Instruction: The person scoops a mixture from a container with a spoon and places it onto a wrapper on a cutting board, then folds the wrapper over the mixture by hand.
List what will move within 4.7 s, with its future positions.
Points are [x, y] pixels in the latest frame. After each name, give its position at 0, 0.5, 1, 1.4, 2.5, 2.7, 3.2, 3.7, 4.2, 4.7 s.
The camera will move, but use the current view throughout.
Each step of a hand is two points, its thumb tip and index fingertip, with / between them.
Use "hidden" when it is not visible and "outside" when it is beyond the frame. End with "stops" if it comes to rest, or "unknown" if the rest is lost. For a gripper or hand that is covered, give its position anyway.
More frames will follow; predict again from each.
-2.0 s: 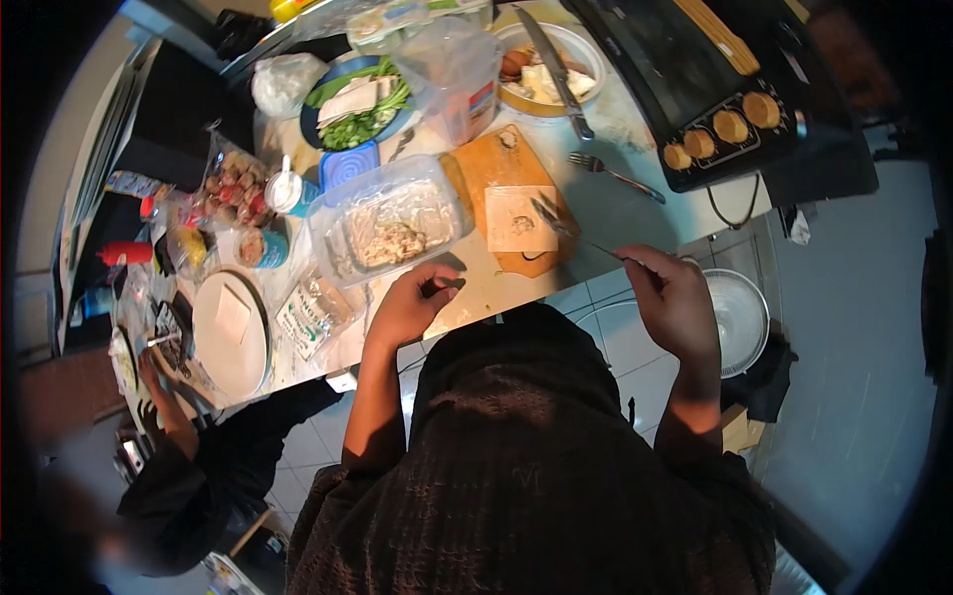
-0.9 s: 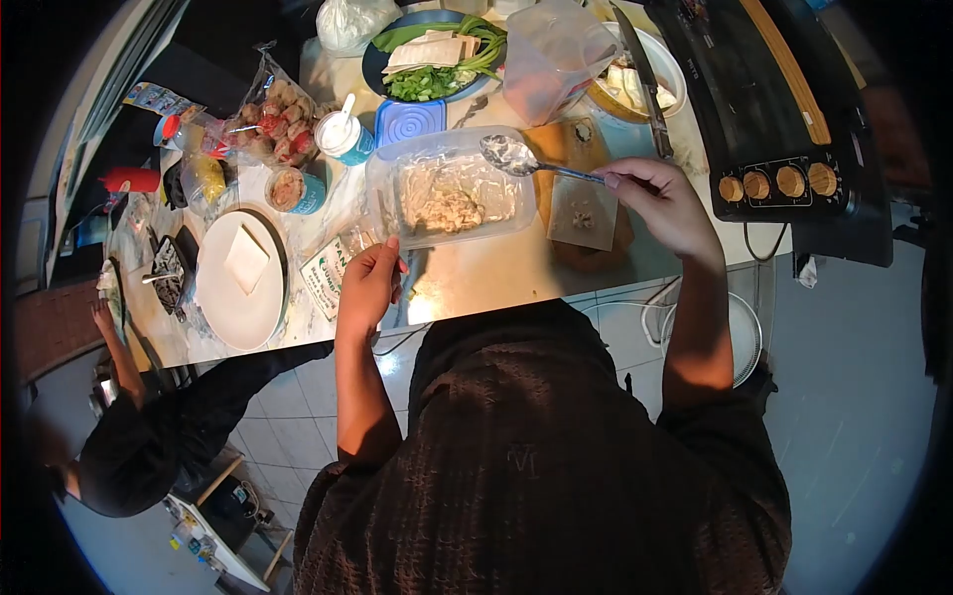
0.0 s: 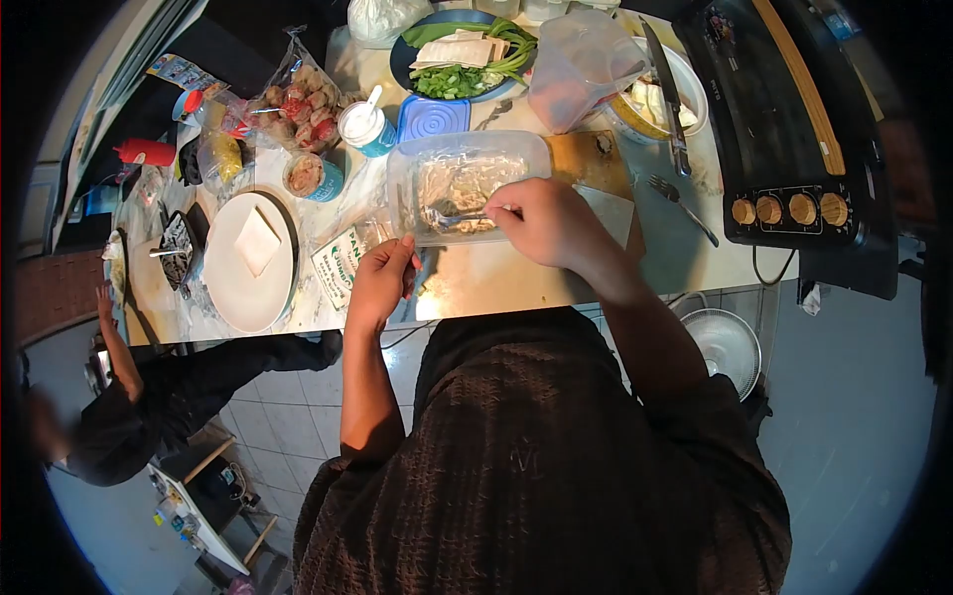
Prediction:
metal spoon: [476, 214] [463, 215] [463, 205] [498, 175] [676, 284] [668, 281] [666, 287] [669, 292] [666, 295] [630, 276]
left hand: [410, 236]/[414, 267] [394, 231]/[402, 260] [394, 232]/[403, 257] [386, 226]/[396, 258] [553, 270]/[531, 281] [559, 272]/[539, 280] stops
right hand: [497, 214]/[495, 216] [485, 210]/[485, 214] [496, 204]/[491, 200] [559, 192]/[546, 193] [707, 305]/[708, 301] [694, 301]/[696, 299] [689, 308]/[690, 310] [692, 308]/[693, 309] [690, 315]/[691, 316] [655, 292]/[655, 292]

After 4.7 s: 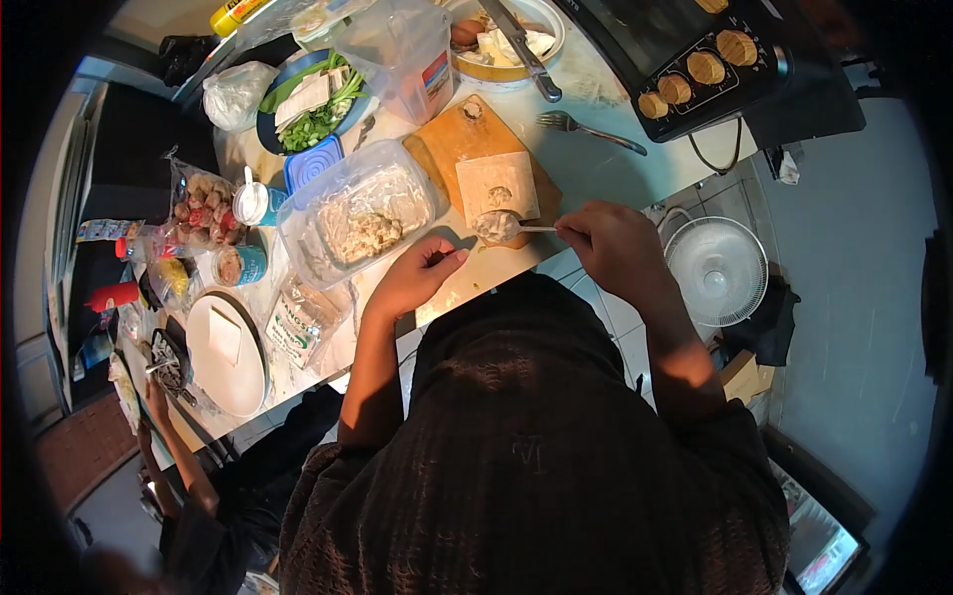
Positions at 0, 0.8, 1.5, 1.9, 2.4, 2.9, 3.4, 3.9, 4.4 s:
metal spoon: [532, 228] [563, 220] [578, 214] [482, 201] [330, 245] [314, 263] [332, 240] [495, 168] [541, 230]
left hand: [463, 256]/[455, 266] [468, 256]/[459, 266] [470, 254]/[461, 263] [400, 277]/[399, 299] [294, 293]/[304, 297] [300, 287]/[298, 264] [299, 290]/[297, 265] [290, 264]/[298, 263] [447, 264]/[445, 268]
right hand: [567, 232]/[569, 232] [598, 226]/[601, 224] [619, 222]/[620, 217] [549, 198]/[546, 199] [341, 243]/[353, 242] [324, 260]/[335, 252] [345, 213]/[351, 208] [568, 154]/[547, 173] [592, 251]/[586, 241]

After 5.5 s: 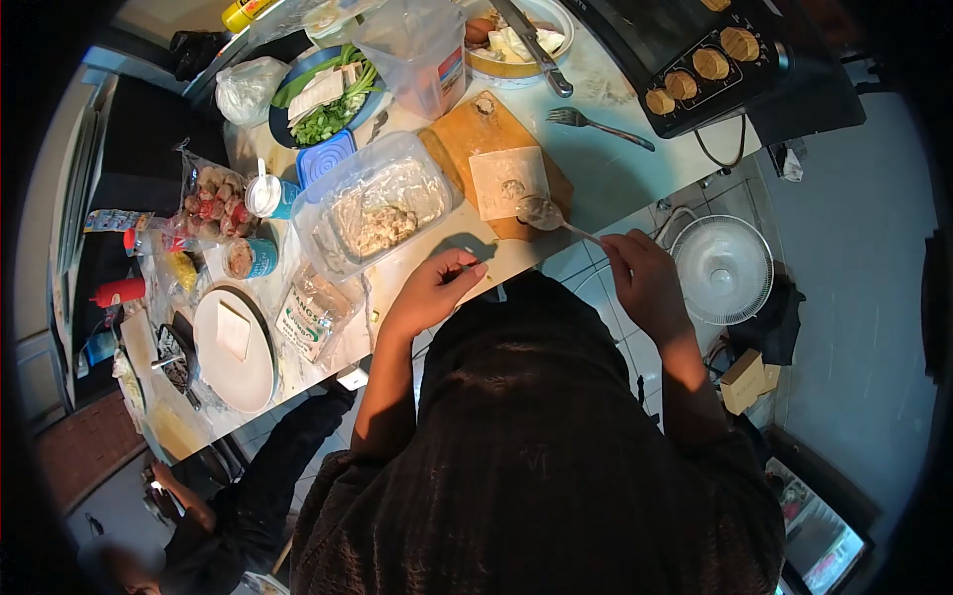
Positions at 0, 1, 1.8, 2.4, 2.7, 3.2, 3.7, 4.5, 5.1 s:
metal spoon: [570, 228] [581, 225] [567, 224] [594, 200] [551, 165] [387, 198] [370, 219] [394, 203] [389, 235]
left hand: [482, 271]/[481, 274] [491, 259]/[488, 264] [497, 256]/[492, 262] [491, 252]/[487, 257] [464, 254]/[462, 263] [335, 271]/[370, 293] [333, 269]/[372, 274] stops
right hand: [609, 250]/[607, 243] [620, 250]/[618, 246] [605, 251]/[603, 246] [640, 226]/[636, 222] [610, 197]/[600, 191] [427, 185]/[419, 184] [402, 212]/[400, 208] [416, 177]/[417, 184] [413, 210]/[420, 212]

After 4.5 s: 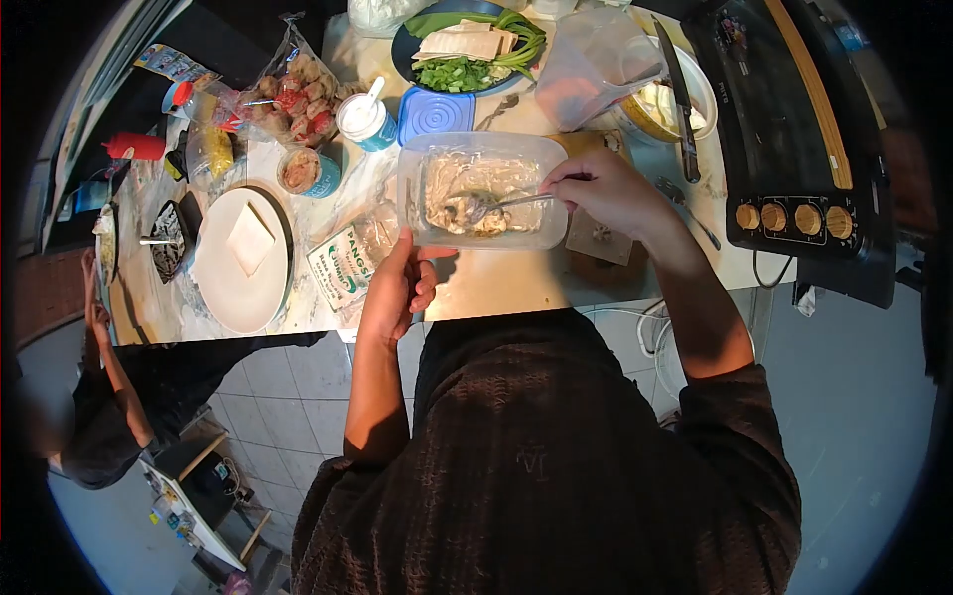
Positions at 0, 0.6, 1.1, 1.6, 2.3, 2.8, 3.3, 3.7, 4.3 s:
metal spoon: [514, 201] [496, 228] [507, 207] [624, 215] [644, 251] [643, 253] stops
left hand: [407, 230]/[450, 256] [410, 233]/[450, 253] [415, 250]/[451, 254] [475, 274]/[492, 279] [528, 292]/[541, 293] [523, 298]/[535, 300] stops
right hand: [550, 190]/[543, 194] [536, 221]/[534, 222] [552, 207]/[538, 223] [670, 267]/[657, 260] [667, 311]/[670, 286] [665, 315]/[668, 290] [657, 317]/[662, 291] [661, 316]/[666, 292] [665, 312]/[665, 296]

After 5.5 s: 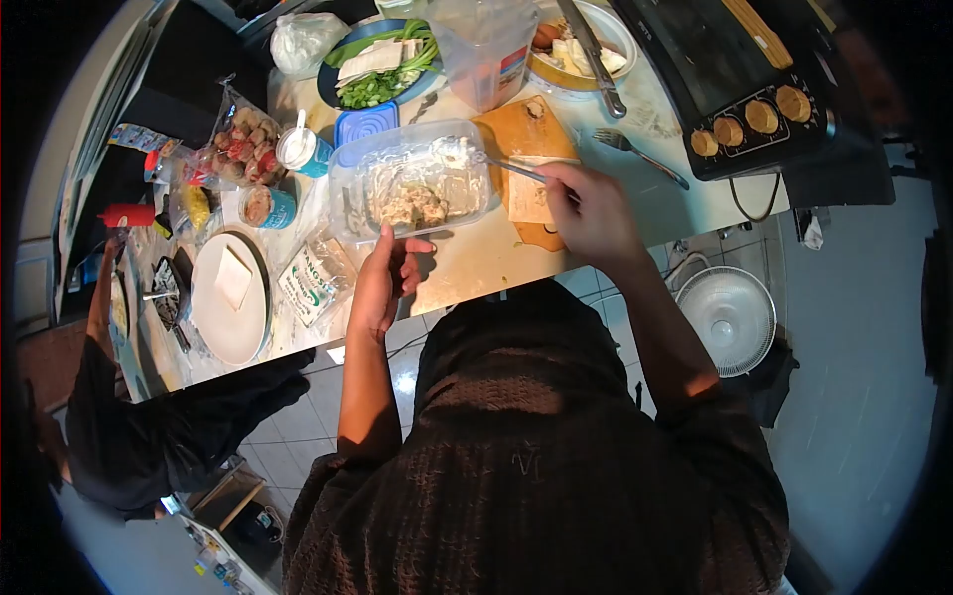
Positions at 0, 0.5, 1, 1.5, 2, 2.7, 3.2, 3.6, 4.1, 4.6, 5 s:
metal spoon: [503, 165] [449, 165] [436, 155] [445, 179] stops
square wonton wrapper: [530, 193] [530, 193] [530, 193] [530, 193] [553, 187] [553, 187] [557, 186] [558, 187] [560, 196] [567, 204] [567, 207]
left hand: [388, 224]/[430, 252] [378, 240]/[418, 248] [432, 237]/[447, 242] [513, 210]/[505, 188] [521, 186]/[501, 163] [525, 175]/[505, 163] [518, 168]/[513, 153] [528, 153]/[521, 162] [521, 160]/[522, 172] [541, 192]/[542, 184] [550, 208]/[551, 193]
right hand: [552, 184]/[545, 173] [470, 161]/[463, 151] [494, 157]/[490, 112] [589, 174]/[593, 160] [580, 172]/[583, 160] [582, 168]/[582, 163] [583, 166]/[584, 164] [568, 161]/[569, 162] [571, 166]/[567, 173] [569, 194]/[563, 188] [570, 201]/[566, 194]

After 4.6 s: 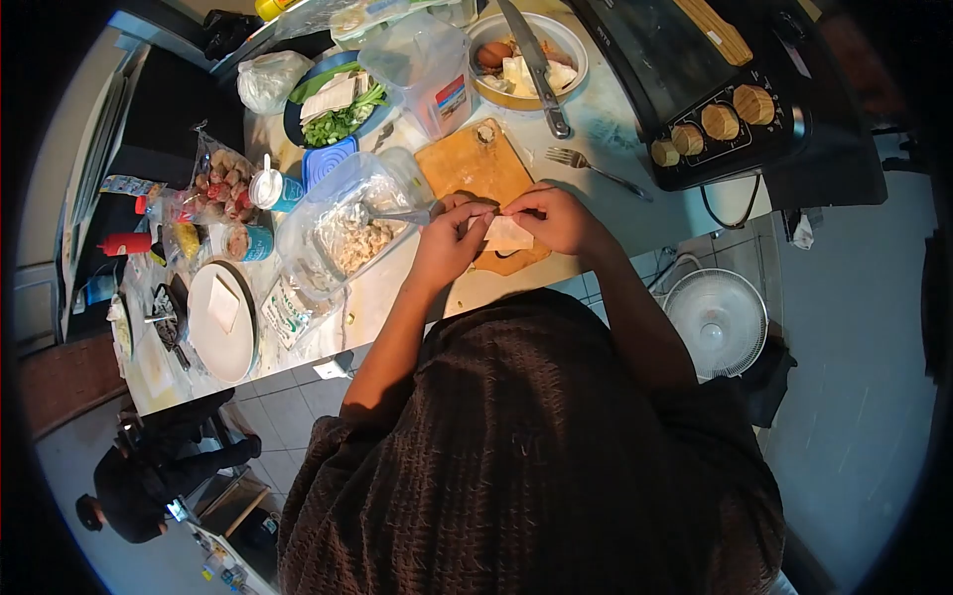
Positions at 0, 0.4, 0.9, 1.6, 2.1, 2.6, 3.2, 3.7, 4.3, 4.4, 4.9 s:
square wonton wrapper: [508, 234] [506, 236] [507, 234] [507, 236] [507, 239] [505, 236] [505, 234] [503, 214] [499, 201] [497, 199] [488, 200]
left hand: [487, 221]/[489, 211] [495, 236]/[496, 221] [492, 236]/[495, 223] [491, 242]/[496, 223] [491, 236]/[495, 222] [493, 241]/[495, 221] [496, 244]/[494, 217] [498, 231]/[489, 206] [493, 189]/[492, 182] [488, 185]/[488, 182] [469, 172]/[475, 175]
right hand: [515, 220]/[510, 214] [515, 228]/[512, 220] [519, 236]/[516, 220] [520, 244]/[514, 226] [510, 232]/[513, 221] [516, 237]/[515, 218] [524, 240]/[524, 219] [514, 217]/[518, 200] [499, 194]/[503, 161] [498, 192]/[503, 163] [495, 181]/[499, 172]

